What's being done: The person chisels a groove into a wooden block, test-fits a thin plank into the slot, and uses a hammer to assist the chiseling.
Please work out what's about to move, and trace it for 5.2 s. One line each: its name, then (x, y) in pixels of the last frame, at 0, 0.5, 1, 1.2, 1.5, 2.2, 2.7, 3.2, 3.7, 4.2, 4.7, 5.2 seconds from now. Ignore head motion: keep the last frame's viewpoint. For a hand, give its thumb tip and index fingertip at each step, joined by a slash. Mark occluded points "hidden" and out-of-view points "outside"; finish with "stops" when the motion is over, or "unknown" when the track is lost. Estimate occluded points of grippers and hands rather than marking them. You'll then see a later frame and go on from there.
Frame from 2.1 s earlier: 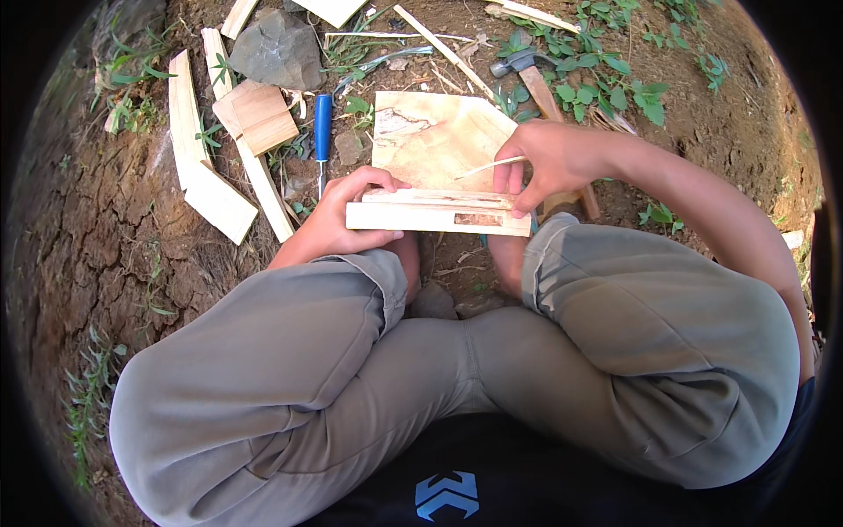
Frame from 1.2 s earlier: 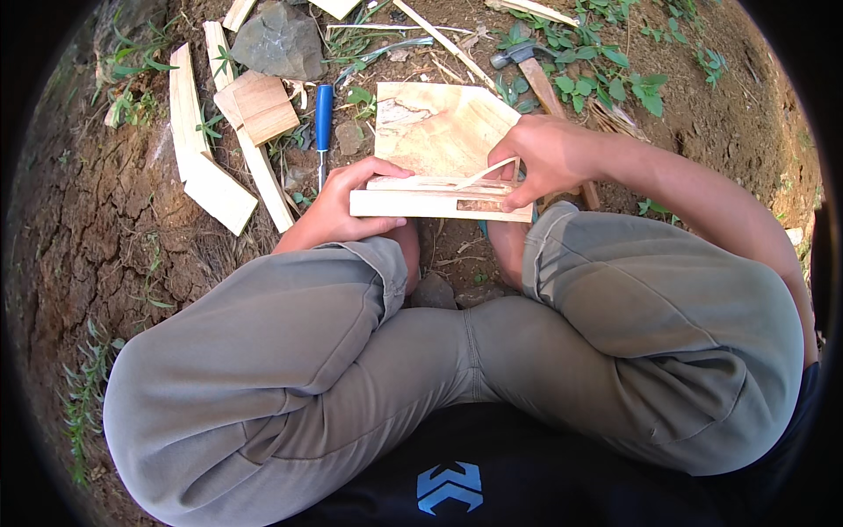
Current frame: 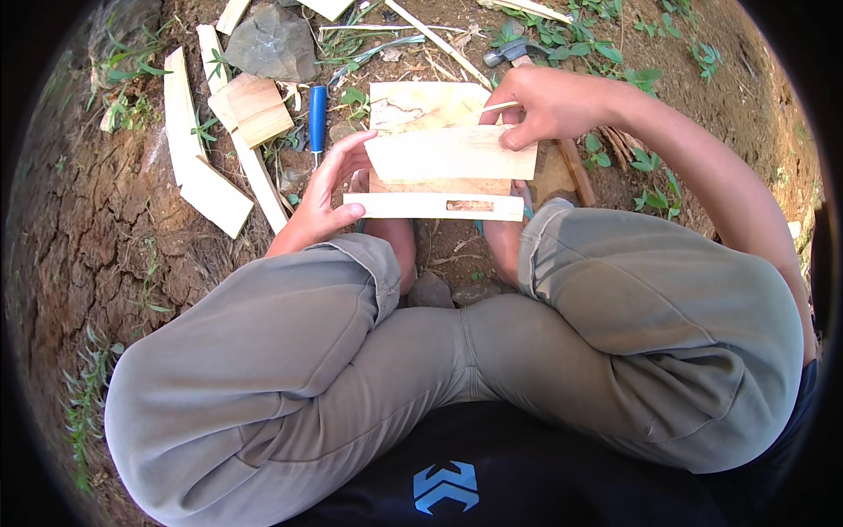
thin wooden plank: (450, 153) (423, 116) (426, 104) (421, 102) (457, 146) (439, 185) (440, 184) (436, 183) hidden hidden hidden hidden
thin flat wooden stick: (498, 107) (486, 31) (482, 88) (467, 75) (466, 109) (452, 152) (461, 157) (483, 150) (798, 167) (731, 222) (770, 360) (754, 429)
black plastic bag: hidden hidden hidden hidden hidden hidden hidden hidden (762, 277) (738, 255) (754, 316) (736, 392)
left hand: (372, 206)/(370, 134) (377, 147)/(370, 135) (425, 166)/(415, 142) (410, 163)/(401, 143) (381, 137)/(364, 92) (365, 183)/(387, 177) (385, 227)/(393, 173) (388, 222)/(392, 173) unknown
right hand: (512, 143)/(492, 126) (482, 70)/(478, 40) (418, 103)/(432, 110) (431, 105)/(434, 95) (493, 144)/(458, 128) (476, 191)/(465, 177) (485, 200)/(491, 176) (527, 210)/(487, 182) (772, 169)/(777, 140) (718, 241)/(740, 218) (760, 366)/(768, 365) (746, 430)/(751, 431)

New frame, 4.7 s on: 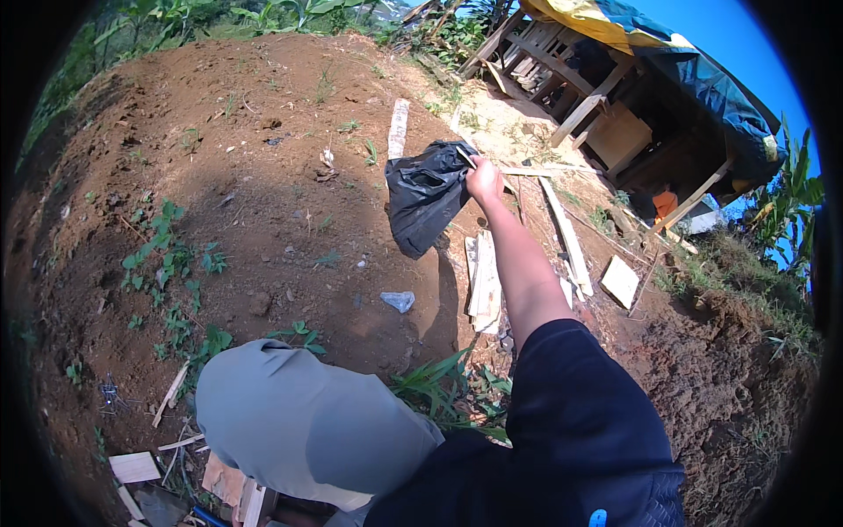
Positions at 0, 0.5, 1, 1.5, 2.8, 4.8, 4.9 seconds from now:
thin flat wooden stick: (466, 157) (539, 143) hidden hidden (458, 216) hidden hidden
black plastic bag: (425, 195) (507, 189) (516, 215) (506, 237) (438, 245) hidden hidden
right hand: (472, 170)/(473, 157) (541, 157)/(544, 146) (556, 185)/(562, 185) (533, 212)/(538, 213) (447, 235)/(461, 210) (223, 478)/(219, 472) (224, 478)/(219, 473)

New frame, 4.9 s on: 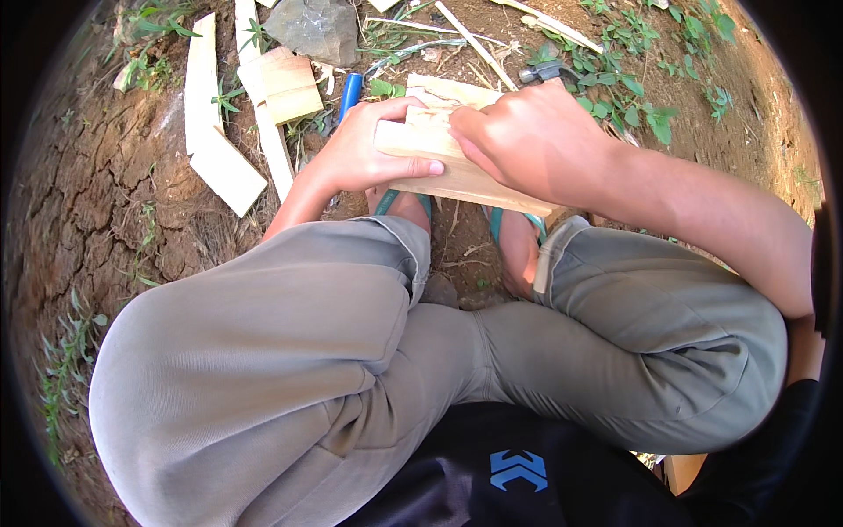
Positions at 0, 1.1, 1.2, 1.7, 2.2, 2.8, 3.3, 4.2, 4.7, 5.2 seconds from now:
thin wooden plank: (439, 119) (472, 129) (473, 131) (490, 139) (480, 147) stops
thin flat wooden stick: hidden hidden hidden (565, 82) (551, 114) (544, 110) (543, 109) (594, 137) (591, 133) (580, 175)
left hand: (440, 172)/(430, 132) (434, 175)/(426, 122) (432, 177)/(424, 125) (430, 176)/(425, 129) (420, 180)/(418, 134) unknown
right hand: (487, 150)/(489, 137) (550, 174)/(553, 165) (565, 175)/(571, 168) (576, 94)/(587, 116) (547, 165)/(564, 136) (546, 165)/(548, 134) (546, 163)/(553, 134) (559, 99)/(566, 121) (563, 115)/(568, 114) (568, 170)/(576, 149)

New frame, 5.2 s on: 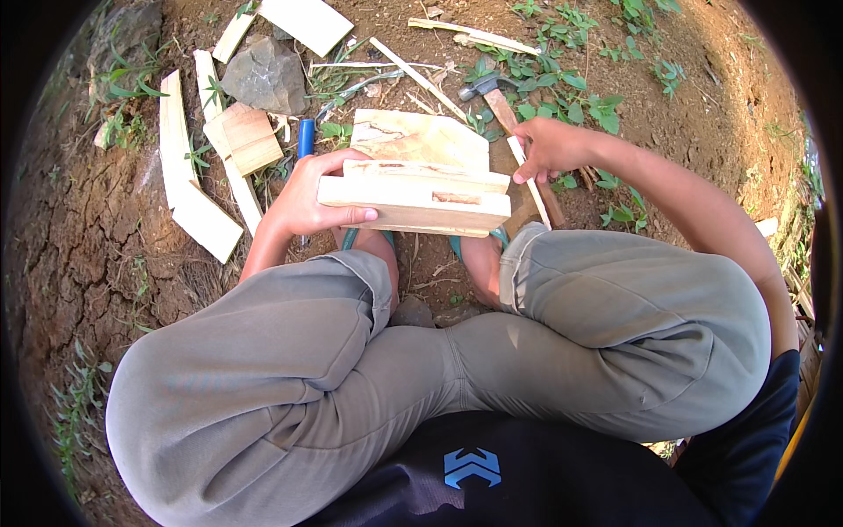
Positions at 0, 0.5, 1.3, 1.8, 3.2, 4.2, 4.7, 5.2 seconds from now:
thick wooden block with a slot: (414, 204) (414, 205) (416, 205) (418, 206) (432, 210) (427, 196) stops
thin wooden plank: (427, 174) (426, 175) (425, 174) (426, 176) (435, 178) (420, 158) stops
thin flat wooden stick: (531, 182) (508, 229) stops
blue-handled chisel: (304, 148) (304, 148) (304, 148) (304, 148) (421, 40) (454, 139) (447, 145) (449, 149)
left hand: (373, 217)/(370, 171) (371, 217)/(369, 172) (376, 219)/(373, 171) (380, 222)/(376, 174) (397, 226)/(387, 178) (399, 205)/(393, 172) (398, 205)/(394, 168) (397, 204)/(393, 162)
right hand: (520, 179)/(527, 156) (523, 97)/(540, 97) (555, 80)/(534, 80) (531, 94)/(517, 87) (427, 55)/(433, 41) (445, 145)/(429, 137) (437, 158)/(418, 137) (454, 160)/(443, 142)

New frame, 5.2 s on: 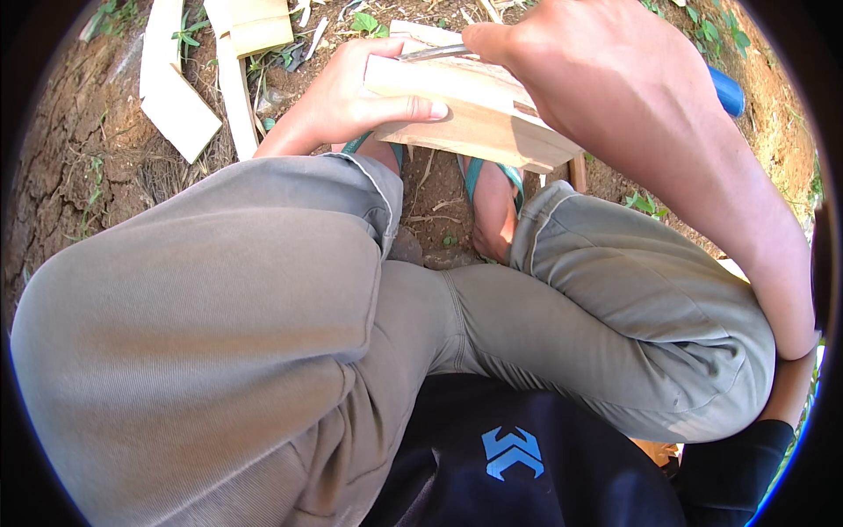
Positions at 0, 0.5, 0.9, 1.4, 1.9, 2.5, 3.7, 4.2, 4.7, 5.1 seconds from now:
blue-handled chisel: (566, 63) (552, 69) (576, 86) (562, 81) (562, 81) (577, 95) (577, 91) (613, 113) (583, 85) (595, 100)
left hand: (439, 113)/(437, 68) (438, 115)/(440, 74) (434, 109)/(433, 82) (433, 105)/(434, 66) (433, 105)/(438, 61) (433, 104)/(432, 70) stops
right hand: (555, 79)/(544, 56) (535, 85)/(496, 51) (560, 100)/(528, 62) (522, 81)/(510, 58) (529, 86)/(505, 57) (562, 102)/(526, 65) (565, 100)/(526, 63) (604, 115)/(586, 86) (557, 89)/(530, 57) (586, 113)/(543, 70)

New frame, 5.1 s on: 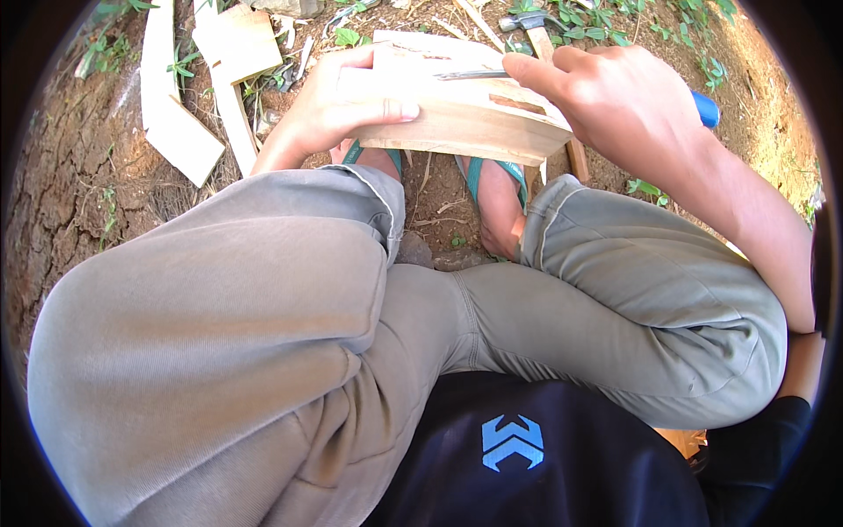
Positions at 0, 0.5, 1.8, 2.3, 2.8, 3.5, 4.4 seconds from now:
thin wooden plank: (462, 69) (466, 71) (466, 82) stops
blue-handled chisel: (573, 86) (610, 105) (675, 129) (605, 93) (629, 107) (654, 101) (626, 123)
left hand: (411, 112)/(413, 75) (411, 114)/(414, 74) (396, 118)/(399, 77) (395, 120)/(393, 76) (393, 122)/(394, 75) (386, 120)/(390, 74) (394, 123)/(397, 72)
right hand: (572, 100)/(521, 63) (613, 118)/(570, 78) (671, 134)/(649, 110) (594, 102)/(569, 83) (619, 116)/(597, 98) (648, 108)/(632, 86) (609, 130)/(583, 96)

